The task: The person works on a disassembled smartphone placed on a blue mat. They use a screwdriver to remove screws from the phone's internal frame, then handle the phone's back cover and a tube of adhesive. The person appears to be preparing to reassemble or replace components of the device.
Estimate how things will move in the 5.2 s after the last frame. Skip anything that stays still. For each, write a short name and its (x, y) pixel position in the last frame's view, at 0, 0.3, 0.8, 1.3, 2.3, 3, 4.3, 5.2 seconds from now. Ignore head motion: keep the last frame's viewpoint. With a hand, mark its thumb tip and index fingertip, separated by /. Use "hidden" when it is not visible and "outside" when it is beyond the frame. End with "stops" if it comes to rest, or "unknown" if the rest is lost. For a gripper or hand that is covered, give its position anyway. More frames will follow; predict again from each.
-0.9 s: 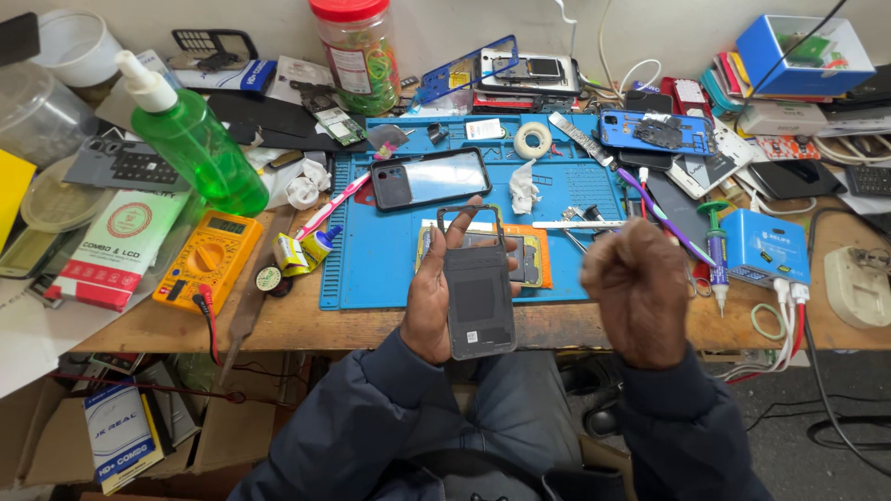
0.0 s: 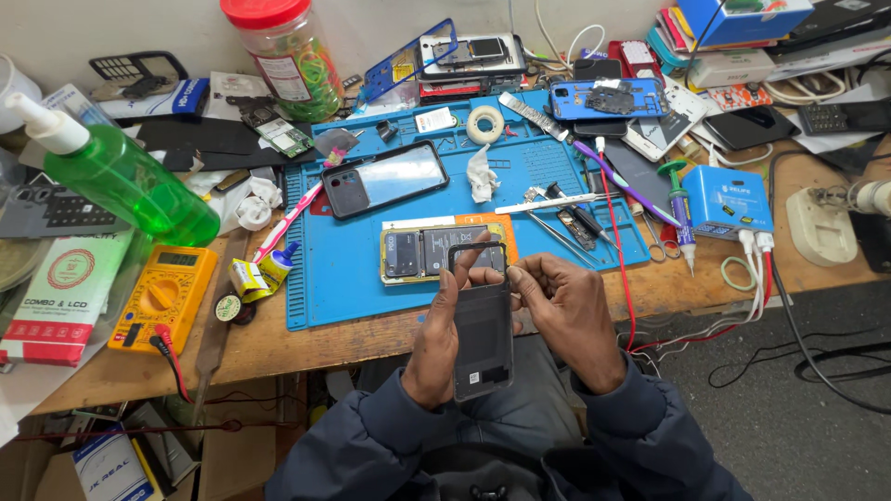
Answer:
dark phone back cover: (480, 323) (482, 331) (480, 337) (482, 370) (423, 302) (329, 328) (411, 223) (432, 203)
yellow adhesive tube: (260, 274) (260, 274) (260, 274) (260, 274) (260, 274) (260, 274) (260, 274) (271, 252)
left hand: (439, 268)/(486, 236) (434, 270)/(487, 240) (435, 279)/(487, 255) (491, 338)/(471, 283) (395, 326)/(444, 278) (249, 345)/(279, 271) (329, 179)/(351, 139) (251, 255)/(235, 230)
right hand: (510, 271)/(506, 273) (543, 245)/(537, 256) (590, 403)/(586, 370) (514, 364)/(513, 352) (419, 432)/(420, 315) (483, 355)/(473, 314) (432, 241)/(433, 150) (429, 237)/(412, 174)

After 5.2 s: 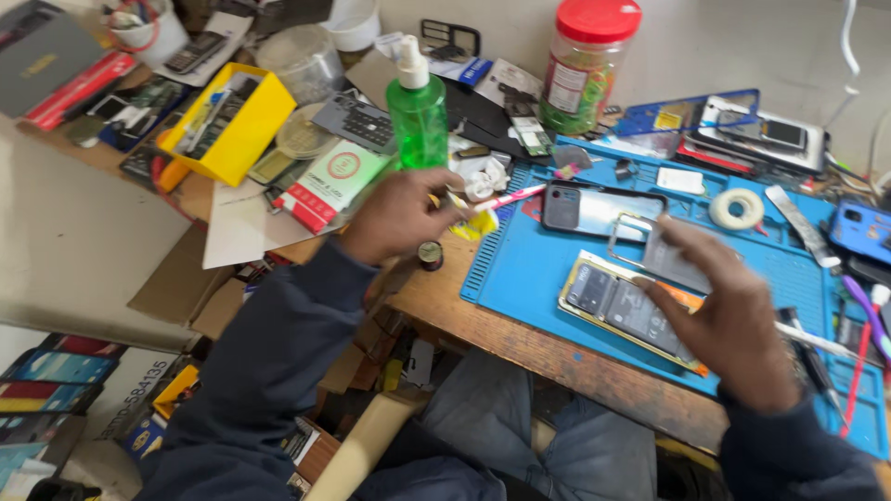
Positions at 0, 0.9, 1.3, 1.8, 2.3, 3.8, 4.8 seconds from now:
dark phone back cover: (665, 256) (687, 234) (687, 234) (687, 234) (687, 234) (665, 221) (561, 277)
yellow adhesive tube: (473, 221) (570, 379) (564, 384) (612, 393) (602, 398) (750, 234) (619, 292)
blue adhesive tube cap: hidden (527, 405) (515, 398) (560, 394) (560, 392) hidden (471, 226)
left hand: (466, 218)/(460, 190) (564, 412)/(566, 369) (557, 417)/(562, 374) (562, 410)/(546, 386) (577, 410)/(590, 363) (626, 190)/(627, 164) (473, 236)/(568, 198)
right hand: (638, 284)/(660, 220) (591, 375)/(623, 335) (573, 404)/(603, 361) (630, 400)/(643, 369) (605, 422)/(633, 368) (755, 233)/(745, 225) (608, 303)/(615, 270)

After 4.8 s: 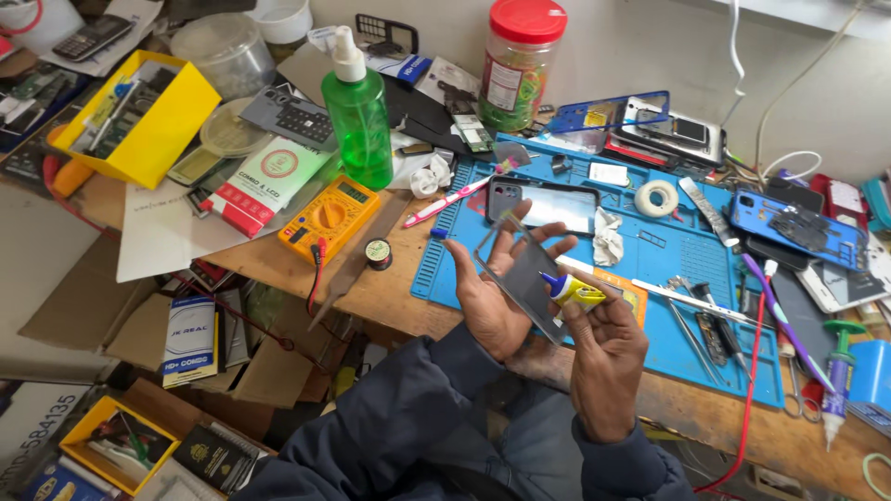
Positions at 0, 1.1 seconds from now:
yellow adhesive tube: (578, 291) (556, 271)
left hand: (442, 241)/(529, 206) (453, 233)/(548, 216)
right hand: (568, 302)/(574, 272) (549, 280)/(561, 254)

